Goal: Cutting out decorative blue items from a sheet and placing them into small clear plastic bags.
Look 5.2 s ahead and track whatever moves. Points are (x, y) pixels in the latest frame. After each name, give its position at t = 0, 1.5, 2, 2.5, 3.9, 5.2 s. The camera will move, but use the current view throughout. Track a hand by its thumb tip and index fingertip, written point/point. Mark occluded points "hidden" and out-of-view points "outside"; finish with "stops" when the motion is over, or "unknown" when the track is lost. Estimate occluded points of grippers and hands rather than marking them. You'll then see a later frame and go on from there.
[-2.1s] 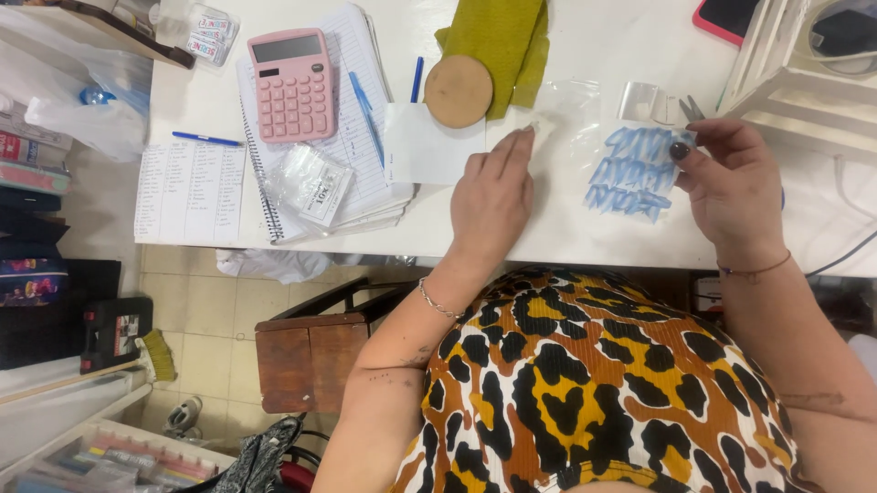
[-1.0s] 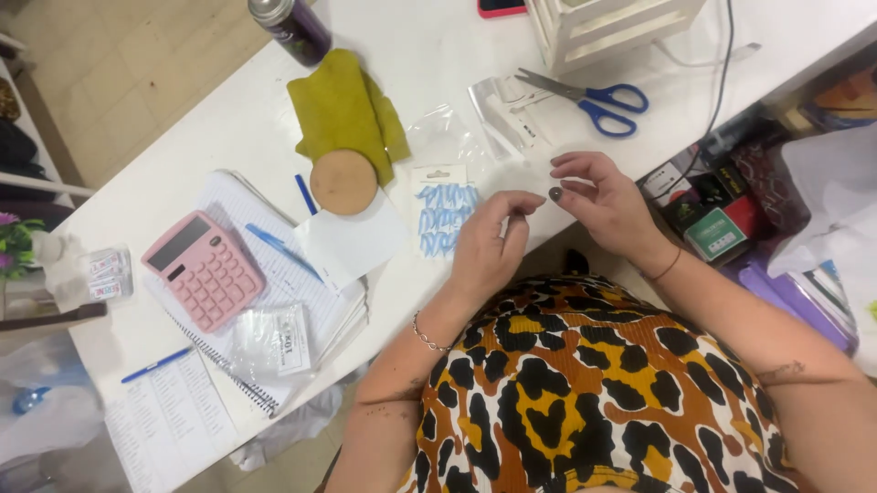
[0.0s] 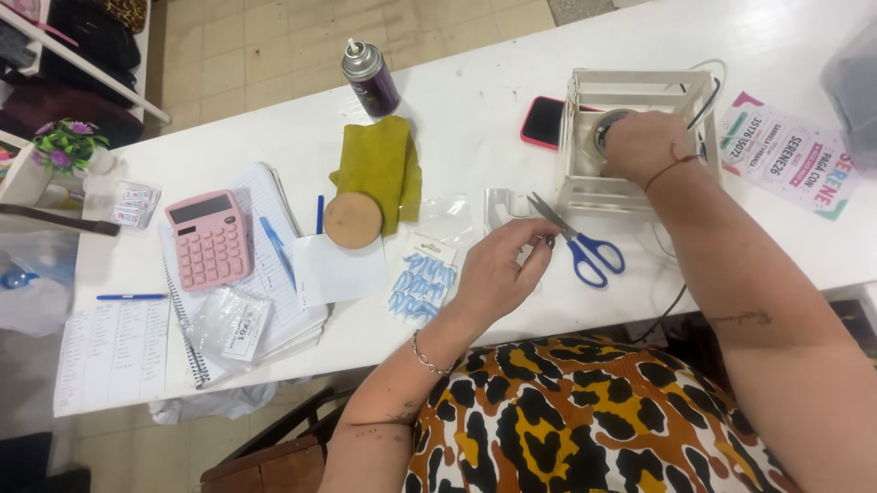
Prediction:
roll of clear tape: (607, 137) (781, 69) (737, 77) (702, 127) (741, 63) (542, 227)
white USB cable: (706, 75) (733, 196) (694, 173) stops
black cable with plug: (706, 104) (716, 101) (808, 142) (832, 150) (866, 134) (749, 237)
left hand: (547, 244)/(555, 231) (723, 111)/(723, 84) (730, 107)/(723, 64) (697, 121)/(699, 83) (732, 94)/(724, 42) (491, 239)/(507, 215)
right hand: (614, 169)/(631, 161) (761, 119)/(765, 112) (730, 177)/(725, 135) (762, 158)/(744, 143) (864, 113)/(803, 96) (601, 221)/(565, 215)

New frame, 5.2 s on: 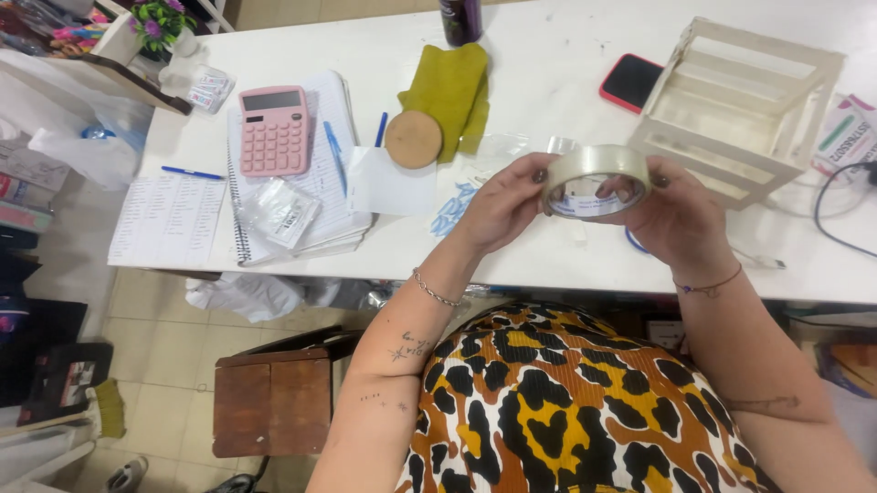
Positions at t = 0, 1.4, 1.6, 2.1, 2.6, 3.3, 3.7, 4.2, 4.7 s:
roll of clear tape: (598, 182) (550, 220) (572, 244) (587, 233) (623, 223) (612, 226) (593, 229) (569, 227) (536, 230)
white slatted wooden crate: (737, 112) (722, 103) (627, 62) (517, 79) stops
smartphone in a red case: (632, 82) (632, 82) (632, 82) (683, 79) (653, 97) (639, 97) stops
left hand: (541, 185)/(563, 163) (537, 226)/(548, 219) (562, 249)/(573, 243) (580, 240)/(586, 230) (613, 234)/(622, 218) (615, 235)/(605, 228) (585, 238)/(585, 231) (529, 226)/(547, 211) (515, 233)/(518, 223)
right hand: (661, 185)/(626, 172) (726, 157)/(739, 142) (627, 136)/(630, 125) (640, 88)/(650, 61) (639, 128)/(654, 76) (642, 226)/(634, 224) (625, 241)/(604, 225) (626, 233)/(607, 209) (566, 244)/(565, 237)

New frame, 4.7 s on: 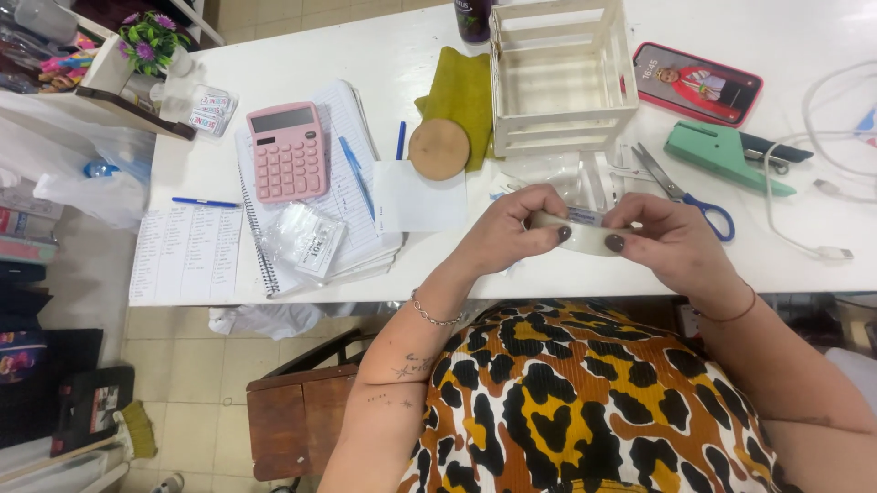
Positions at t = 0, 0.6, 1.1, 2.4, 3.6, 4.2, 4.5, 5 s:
roll of clear tape: (581, 233) (588, 184) (588, 225) (630, 240) (614, 192) (602, 189) stops
left hand: (560, 238)/(561, 227) (586, 238)/(583, 219) (558, 196)/(575, 190) (613, 249)/(632, 234) (622, 219)/(608, 215) (617, 214)/(602, 209) (622, 212)/(605, 209) (620, 209)/(599, 205)
right hand: (613, 245)/(612, 238) (631, 219)/(618, 201) (640, 249)/(627, 222) (675, 244)/(651, 228) (651, 213)/(660, 174) (653, 208)/(645, 174) (658, 200)/(649, 168) (654, 196)/(644, 165)

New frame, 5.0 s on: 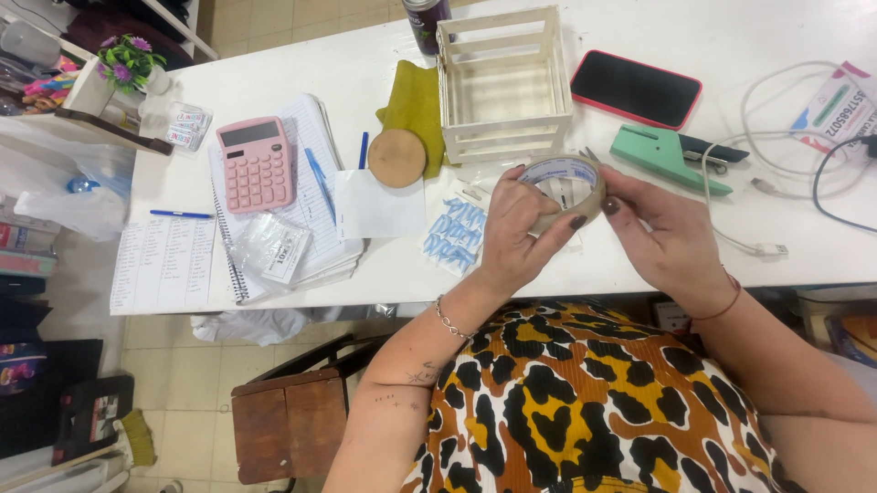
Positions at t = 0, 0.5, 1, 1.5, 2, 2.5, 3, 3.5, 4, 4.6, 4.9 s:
roll of clear tape: (562, 192) (557, 198) (553, 202) (555, 201) (554, 202) (563, 212) (561, 273) (578, 332) (468, 381) (404, 361) (406, 356)
left hand: (579, 218)/(560, 214) (577, 216)/(559, 215) (569, 212)/(555, 213) (566, 209)/(554, 211) (565, 206)/(553, 210) (557, 205)/(546, 219) (558, 208)/(561, 229) (546, 215)/(565, 247) (501, 329)/(487, 285) (446, 304)/(454, 292) (448, 307)/(453, 292)
right hand: (612, 203)/(600, 173) (614, 199)/(603, 172) (612, 197)/(601, 173) (607, 194)/(600, 170) (603, 210)/(593, 180) (610, 218)/(594, 189) (601, 253)/(590, 248) (594, 273)/(595, 264) (502, 267)/(499, 260) (448, 270)/(452, 262) (443, 278)/(446, 269)

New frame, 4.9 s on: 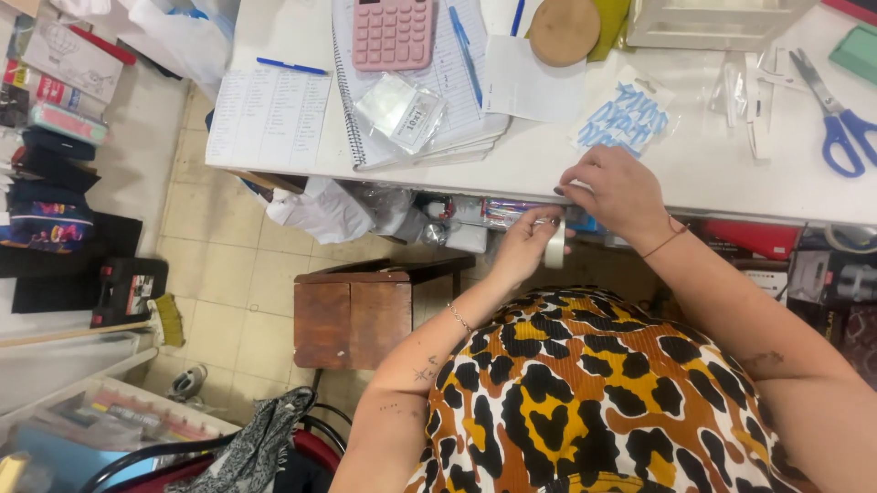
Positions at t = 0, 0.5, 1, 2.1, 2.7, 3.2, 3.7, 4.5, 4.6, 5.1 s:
roll of clear tape: (555, 244) (576, 211) (576, 211) (552, 200) (548, 225) (555, 241) (598, 218) (584, 226) (581, 236) (585, 246)
blue-handled scissors: (835, 114) (835, 114) (793, 119) (640, 207) (608, 198) (612, 196) (603, 168) (678, 232) (686, 237) (650, 216)
left hand: (552, 224)/(559, 210) (537, 227)/(533, 221) (670, 254)/(662, 245) (534, 206)/(525, 177) (537, 214)/(540, 205) (548, 228)/(551, 222) (592, 241)/(566, 201) (573, 220)/(569, 199) (569, 224)/(570, 211) (568, 229)/(567, 221)
right hand: (564, 188)/(569, 180) (668, 179)/(680, 172) (789, 157)/(810, 145) (653, 238)/(676, 218) (630, 217)/(647, 201) (620, 236)/(629, 209) (612, 189)/(611, 170) (678, 271)/(712, 248) (685, 275)/(733, 260) (665, 232)/(690, 226)

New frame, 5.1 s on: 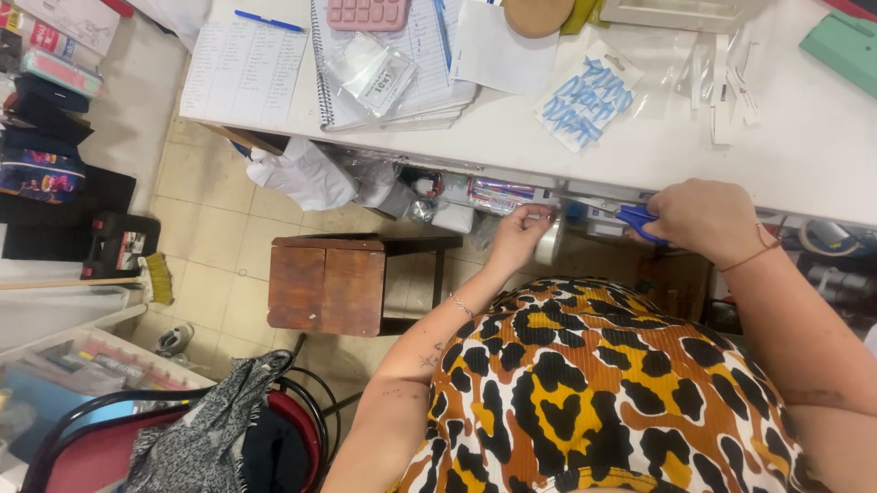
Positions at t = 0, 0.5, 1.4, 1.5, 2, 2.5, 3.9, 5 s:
card of light blue decorations: (588, 100) (588, 100) (588, 100) (588, 100) (588, 100) (588, 100) (625, 127) (619, 143)
roll of clear tape: (548, 238) (581, 238) (595, 223) (616, 218) stops
blue-handled scissors: (619, 212) (697, 130) (705, 145) stops
left hand: (548, 223)/(548, 214) (576, 231)/(584, 210) (581, 215)/(559, 207) (569, 216)/(551, 202) (496, 177)/(494, 175) (542, 200)/(547, 198) (601, 120)/(598, 112) (591, 128)/(588, 102)
right hand: (640, 230)/(667, 225) (729, 156)/(737, 149) (590, 169)/(598, 165) (583, 167)/(605, 118) (586, 200)/(588, 182) (578, 203)/(554, 180) (659, 154)/(705, 106) (666, 132)/(729, 62)

